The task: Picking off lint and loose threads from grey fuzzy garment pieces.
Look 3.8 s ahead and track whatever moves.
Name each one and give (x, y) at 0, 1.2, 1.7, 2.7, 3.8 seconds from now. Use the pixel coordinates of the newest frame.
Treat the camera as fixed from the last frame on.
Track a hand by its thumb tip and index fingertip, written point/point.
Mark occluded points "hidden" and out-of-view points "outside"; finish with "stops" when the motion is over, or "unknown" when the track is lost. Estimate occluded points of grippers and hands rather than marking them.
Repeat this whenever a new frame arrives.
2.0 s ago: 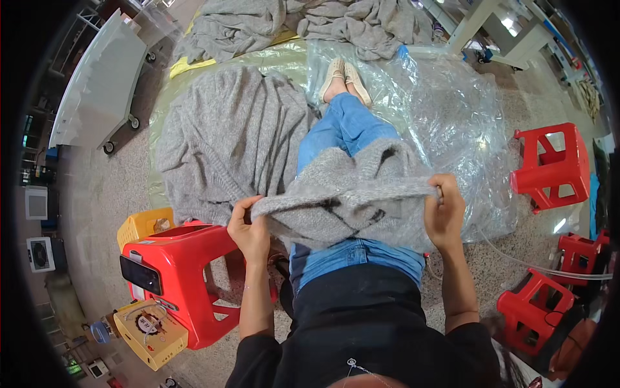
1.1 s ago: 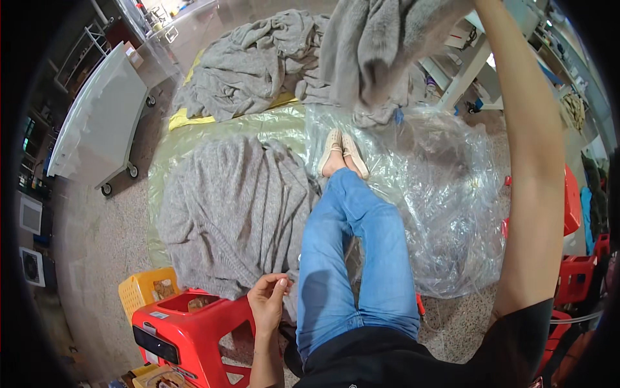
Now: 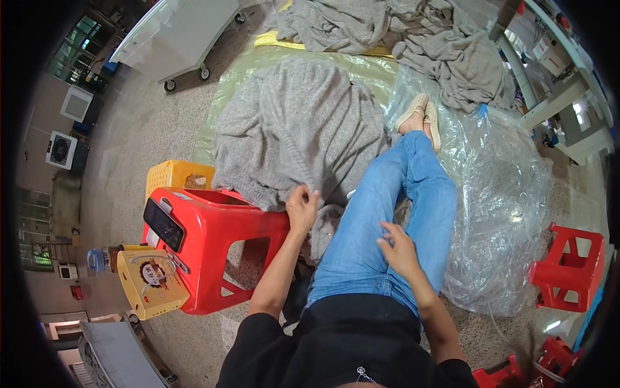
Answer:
grey fuzzy knit garment: (312, 136) (430, 289) (387, 245) (401, 251) (400, 238)
left hand: (316, 191)/(311, 193) (359, 273)/(362, 246) (336, 219)/(330, 217) (335, 202)/(331, 196) (369, 234)/(372, 229)
right hand: (378, 245)/(383, 224) (582, 270)/(589, 255) (444, 236)/(461, 231) (549, 289)/(561, 281) (384, 270)/(378, 258)

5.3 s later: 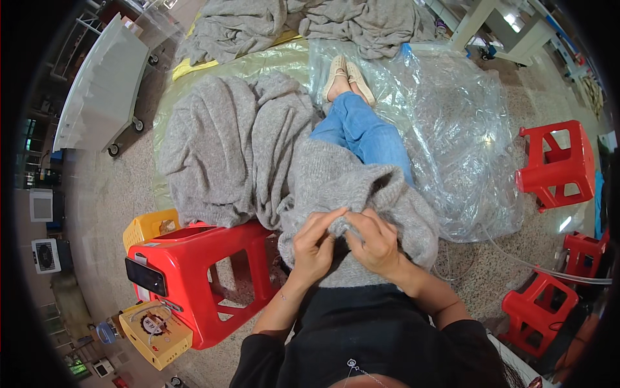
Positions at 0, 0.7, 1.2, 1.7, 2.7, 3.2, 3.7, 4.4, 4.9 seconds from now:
left hand: (334, 233)/(340, 218) (297, 218)/(303, 212) (298, 216)/(296, 216) (334, 234)/(332, 227) (321, 222)/(322, 214) (284, 218)/(287, 210) (317, 221)/(321, 222) (334, 230)/(328, 222) (338, 233)/(333, 224)
right hand: (352, 228)/(351, 221) (393, 226)/(378, 213) (427, 211)/(422, 192) (342, 235)/(339, 220) (331, 233)/(340, 231) (401, 220)/(393, 203) (379, 246)/(358, 229) (361, 240)/(344, 226) (357, 239)/(348, 233)

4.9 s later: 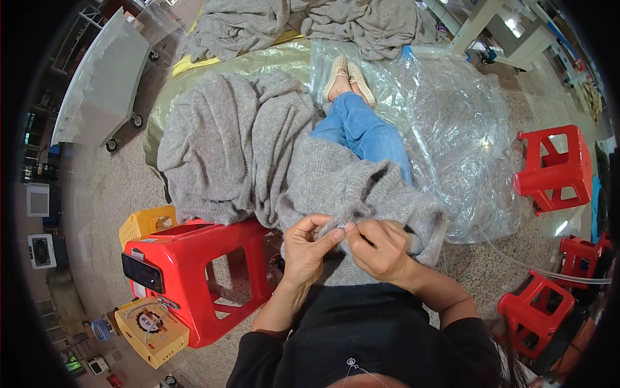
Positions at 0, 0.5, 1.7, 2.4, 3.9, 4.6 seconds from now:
left hand: (339, 231)/(335, 221) (334, 234)/(327, 225) (333, 236)/(325, 235) (333, 237)/(328, 229) (273, 214)/(272, 216) (334, 215)/(335, 216)
right hand: (358, 236)/(350, 230) (366, 240)/(344, 224) (349, 235)/(346, 227) (352, 243)/(348, 228) (405, 227)/(384, 203) (373, 260)/(356, 240)

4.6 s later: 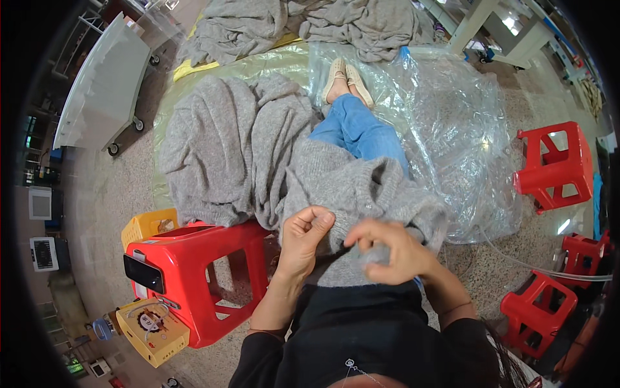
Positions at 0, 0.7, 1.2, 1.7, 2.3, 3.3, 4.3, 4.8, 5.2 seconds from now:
left hand: (330, 215)/(332, 217) (340, 226)/(335, 217) (330, 229)/(330, 221) (328, 231)/(329, 218) (313, 216)/(316, 209) (328, 220)/(332, 218) (333, 227)/(331, 215) (330, 234)/(334, 226) (326, 230)/(328, 231)
right hand: (369, 260)/(351, 241) (347, 216)/(349, 219) (345, 225)/(349, 221) (344, 235)/(352, 227) (344, 239)/(349, 229) (360, 238)/(352, 226) (355, 231)/(346, 225) (358, 237)/(351, 225) (341, 238)/(346, 229)

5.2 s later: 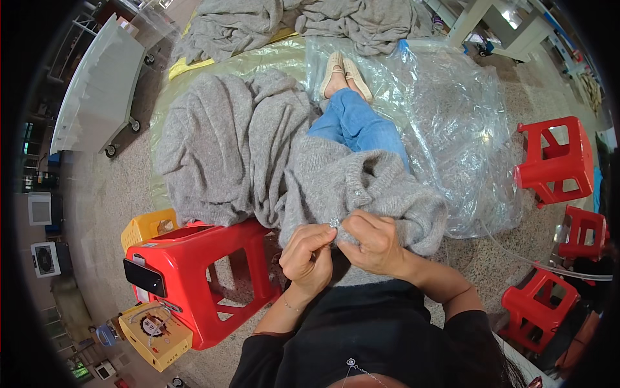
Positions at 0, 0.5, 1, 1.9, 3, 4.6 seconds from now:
grey fuzzy knit garment: (358, 196) (361, 197) (353, 207) (358, 194) (356, 212) (358, 197)
left hand: (328, 229)/(329, 231) (338, 226)/(340, 220) (298, 214)/(299, 213) (332, 222)/(330, 213) (278, 219)/(287, 212) (331, 234)/(326, 226)
right hand: (343, 238)/(348, 228) (350, 234)/(352, 223) (411, 200)/(403, 182) (339, 216)/(345, 209) (400, 215)/(389, 202) (346, 236)/(347, 229)

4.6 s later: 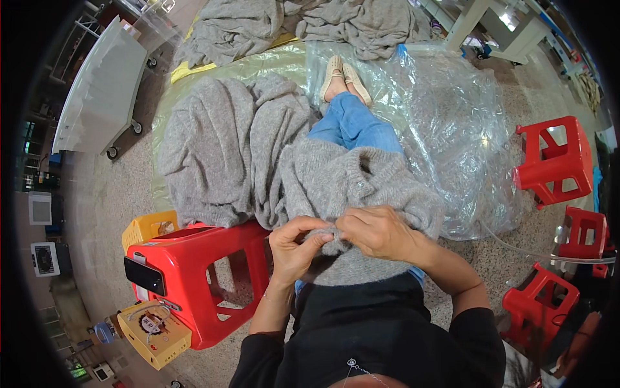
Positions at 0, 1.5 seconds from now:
left hand: (329, 232)/(325, 224) (343, 242)/(335, 228)
right hand: (345, 235)/(345, 227) (364, 224)/(355, 207)

